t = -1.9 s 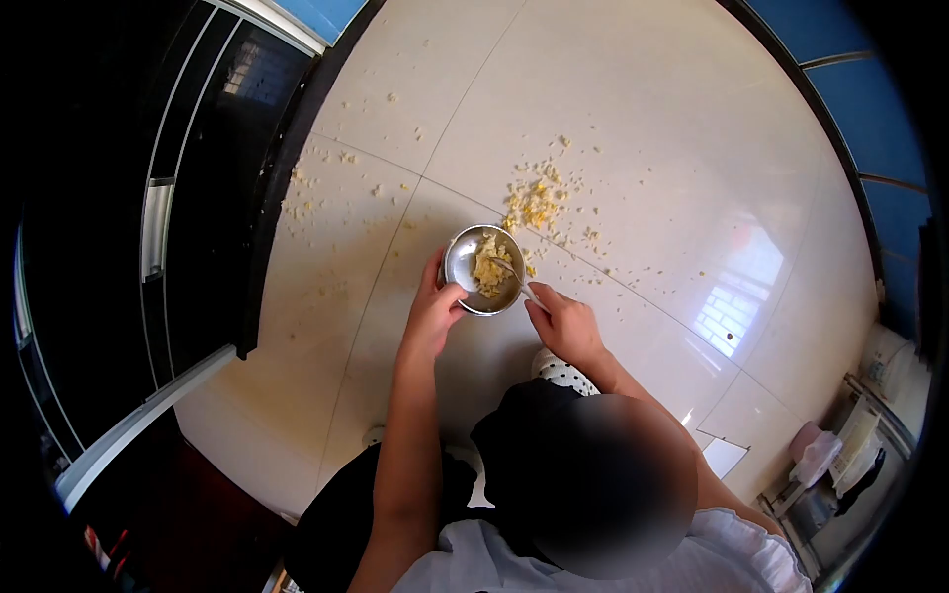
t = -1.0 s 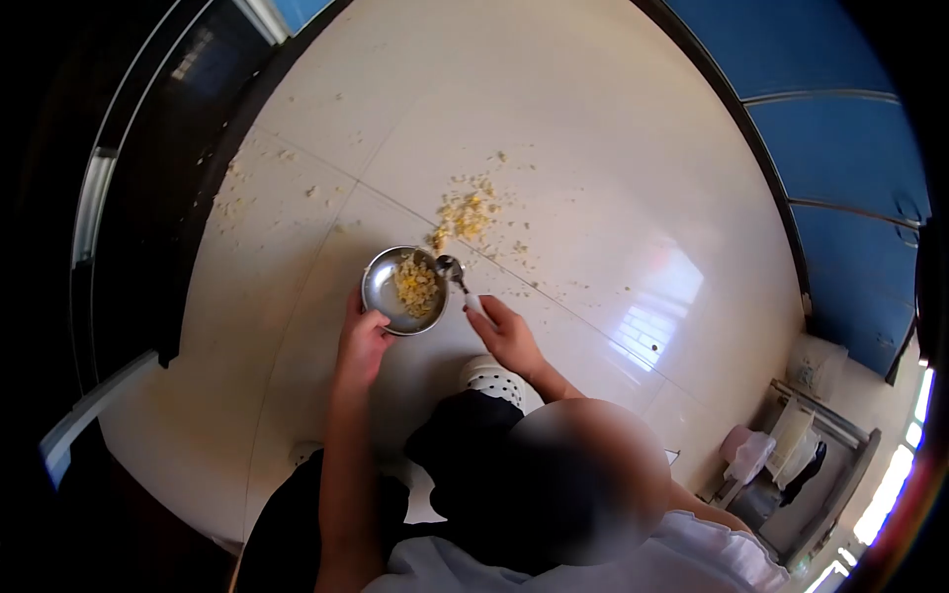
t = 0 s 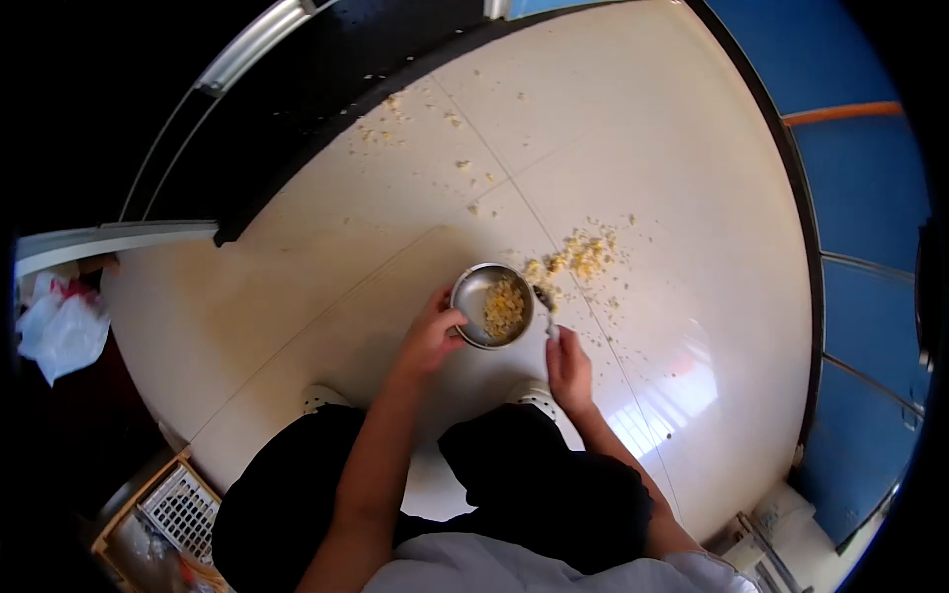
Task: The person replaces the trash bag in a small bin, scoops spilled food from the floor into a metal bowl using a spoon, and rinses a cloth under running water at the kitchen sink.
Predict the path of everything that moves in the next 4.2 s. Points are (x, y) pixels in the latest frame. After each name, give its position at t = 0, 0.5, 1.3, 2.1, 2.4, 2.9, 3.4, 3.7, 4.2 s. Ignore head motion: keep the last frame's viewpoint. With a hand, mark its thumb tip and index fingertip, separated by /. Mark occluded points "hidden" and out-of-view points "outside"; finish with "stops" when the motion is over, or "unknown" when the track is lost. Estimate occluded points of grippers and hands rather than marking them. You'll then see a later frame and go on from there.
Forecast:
small metal bowl: (492, 305) (535, 310) (529, 334) (527, 330) (539, 335) (542, 340) (541, 344) stops
white-handled metal spoon: (550, 317) (565, 351) (604, 373) (586, 358) (573, 357) (575, 355) (573, 354) (565, 365) (555, 367)
left hand: (463, 318)/(462, 285) (507, 323)/(508, 286) (503, 324)/(514, 299) (504, 324)/(499, 297) (523, 327)/(511, 304) (527, 325)/(517, 309) (529, 326)/(520, 311) stops
right hand: (548, 342)/(551, 331) (569, 376)/(577, 363) (598, 388)/(587, 384) (583, 374)/(568, 371) (577, 379)/(561, 377) (581, 378)/(585, 357) (581, 374)/(586, 356) (573, 382)/(576, 366) (566, 384)/(567, 368)

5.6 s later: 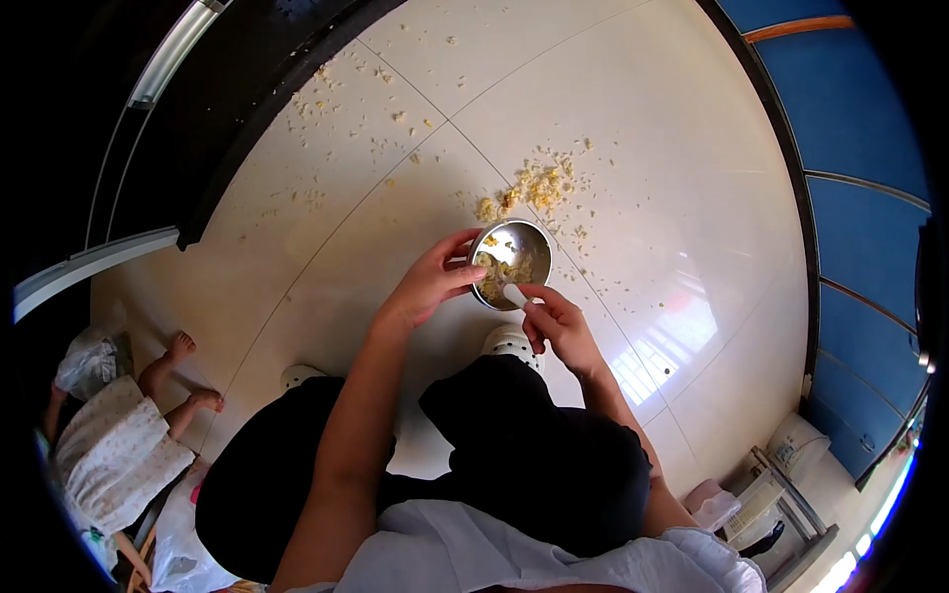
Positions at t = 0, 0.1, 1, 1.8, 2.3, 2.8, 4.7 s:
small metal bowl: (510, 264) (509, 262) (210, 292) (199, 316) (201, 321) stops
white-handled metal spoon: (510, 289) (512, 290) (226, 277) (182, 305) (193, 309) hidden (191, 312)
left hand: (482, 266)/(480, 235) (479, 265)/(477, 233) (187, 301)/(193, 280) (205, 333)/(202, 336) (219, 318)/(217, 315) (296, 228)/(302, 226) (349, 268)/(356, 264)
right hand: (530, 306)/(517, 290) (532, 306)/(521, 290) (504, 324)/(505, 293) (510, 334)/(511, 321) (616, 348)/(621, 338) (661, 370)/(666, 371) unknown

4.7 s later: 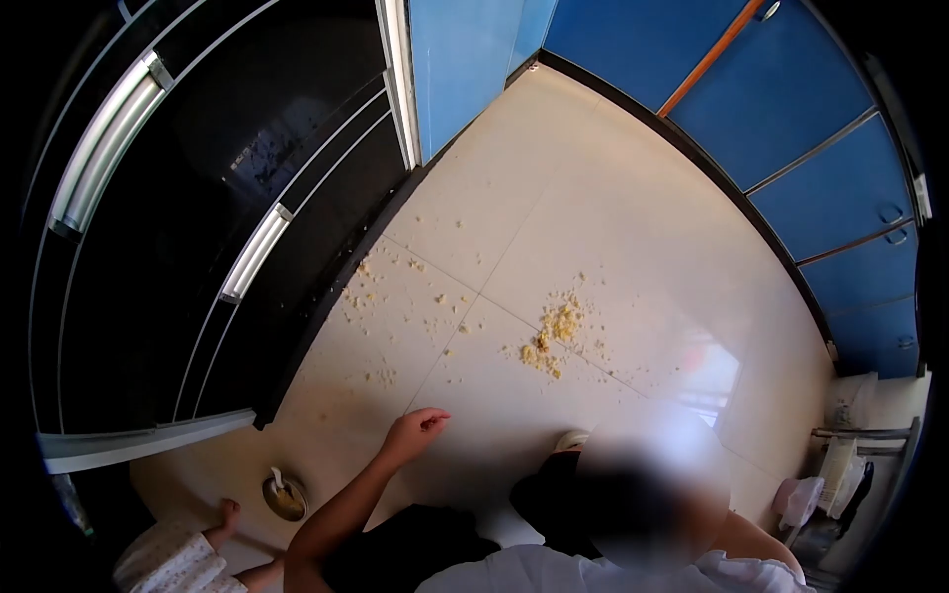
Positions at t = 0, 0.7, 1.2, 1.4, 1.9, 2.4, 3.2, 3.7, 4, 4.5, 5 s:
pink cloth: hidden hidden hidden hidden hidden (912, 288) (912, 288) (912, 288) (912, 288) (903, 331) (855, 477)
small pink bin with plastic liner: (798, 500) (798, 500) (798, 500) (798, 500) (798, 500) (798, 500) (798, 500) (798, 500) (798, 500) (798, 500) (821, 469)
left hand: (442, 423)/(444, 420) (441, 425)/(446, 421) (444, 426)/(448, 423) (443, 426)/(447, 424) (448, 442)/(448, 438) (764, 565)/(758, 556) (895, 444)/(887, 445) (912, 339)/(907, 334) unknown

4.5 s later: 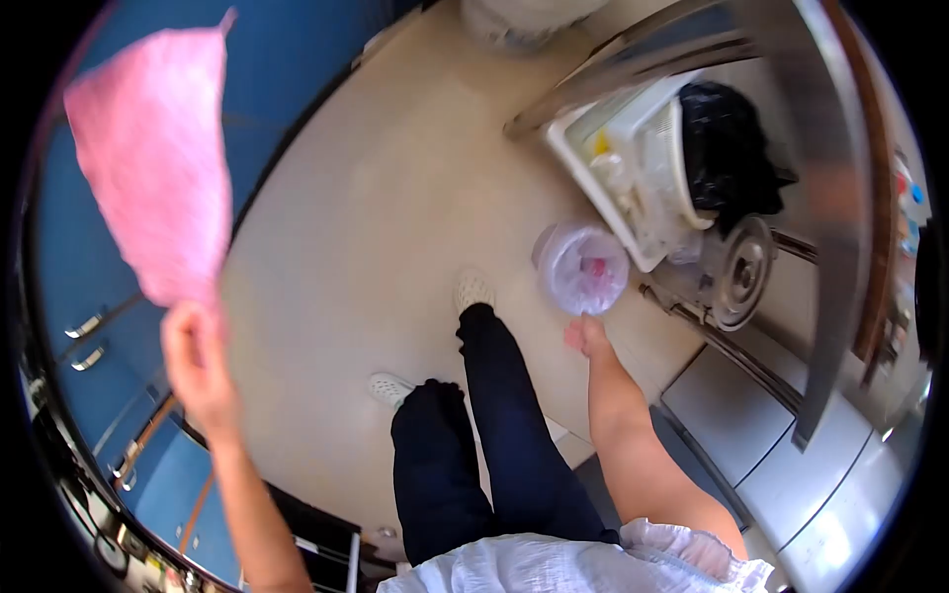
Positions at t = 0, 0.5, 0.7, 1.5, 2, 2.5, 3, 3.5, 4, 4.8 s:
pink cloth: (160, 163) (406, 495) (358, 488) (359, 533) (306, 457) (357, 428) (349, 412) (385, 379) (335, 382) (336, 415)
small pink bin with plastic liner: (581, 268) (522, 267) (361, 373) (251, 417) (229, 394) stops
left hand: (208, 318)/(206, 308) (375, 485)/(377, 482) (369, 524)/(372, 520) (353, 546)/(353, 544) (302, 504)/(300, 501) (322, 486)/(323, 484) (345, 465)/(345, 461) (364, 432)/(364, 429) (346, 437)/(345, 435) (338, 459)/(332, 456)
right hand: (583, 311)/(575, 317) (530, 316)/(541, 303) (393, 415)/(393, 400) (263, 436)/(265, 433) (246, 436)/(251, 416) (360, 437)/(361, 423) (344, 432)/(340, 414) (368, 393)/(367, 385) (318, 407)/(310, 399) (314, 442)/(304, 436)

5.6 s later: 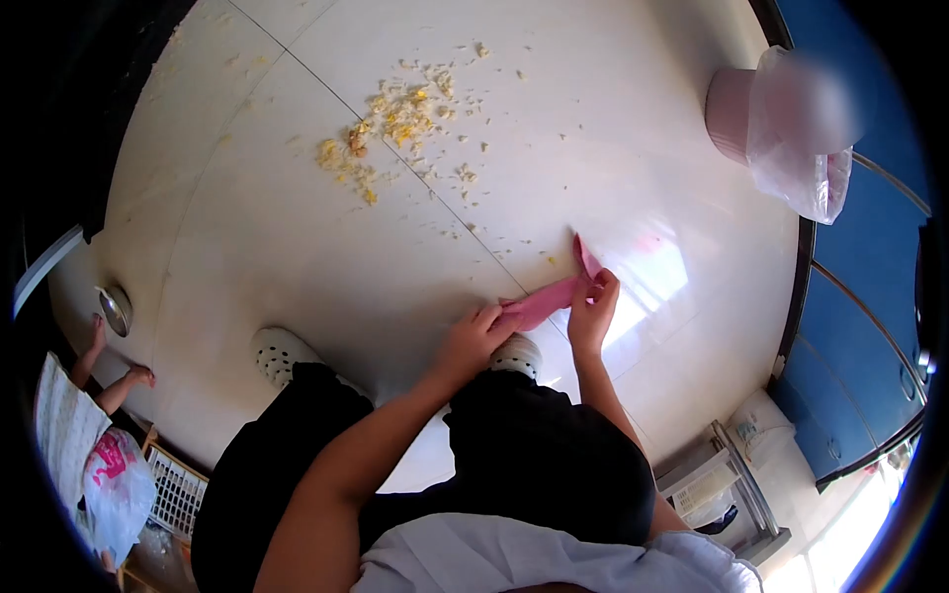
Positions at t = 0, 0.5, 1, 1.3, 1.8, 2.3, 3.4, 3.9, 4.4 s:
pink cloth: (552, 295) (459, 175) (478, 189) (539, 286) (484, 217) (600, 269) (621, 301) (537, 162) (633, 226)
left hand: (501, 337)/(518, 319) (389, 216)/(414, 195) (399, 234)/(427, 213) (488, 330)/(498, 318) (447, 252)/(450, 241) (566, 316)/(560, 306) (602, 332)/(607, 322) (515, 249)/(538, 224) (600, 268)/(609, 255)
right hand: (582, 281)/(595, 271) (507, 149)/(517, 135) (547, 160)/(556, 144) (596, 289)/(601, 279) (541, 219)/(535, 192) (637, 272)/(656, 259) (655, 311)/(669, 302) (568, 153)/(569, 135) (655, 216)/(669, 204)

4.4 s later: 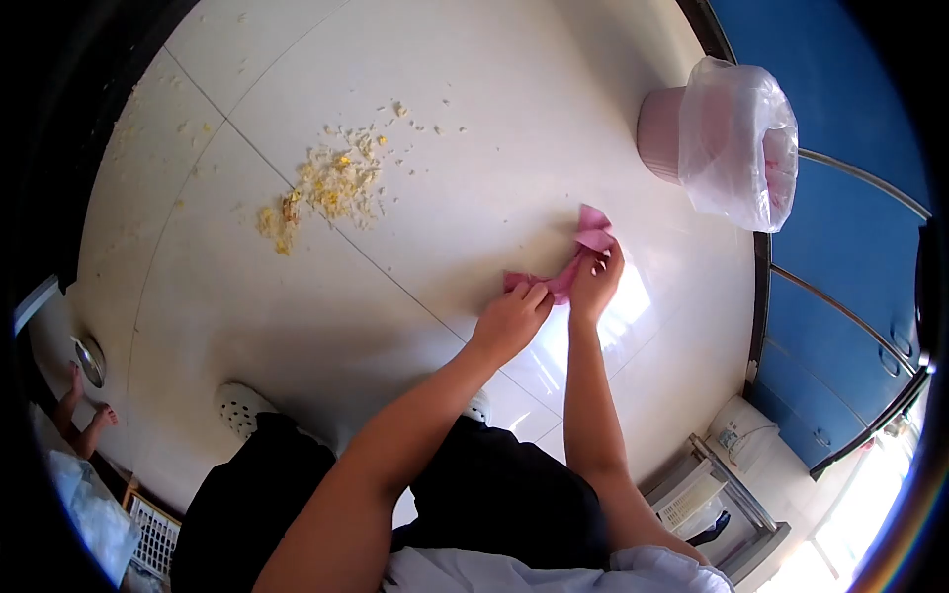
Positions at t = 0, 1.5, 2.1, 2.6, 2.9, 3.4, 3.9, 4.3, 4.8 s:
pink cloth: (568, 265) (457, 194) (525, 169) (519, 236) (807, 592) (824, 570) hidden (887, 429) (877, 390)
left hand: (537, 311)/(545, 297) (434, 312)/(451, 288) (491, 268)/(504, 246) (411, 362)/(424, 336) outside outside/(809, 592) unknown
right hand: (591, 252)/(605, 238) (484, 202)/(500, 175) (537, 177)/(545, 152) (616, 230)/(594, 188) unknown

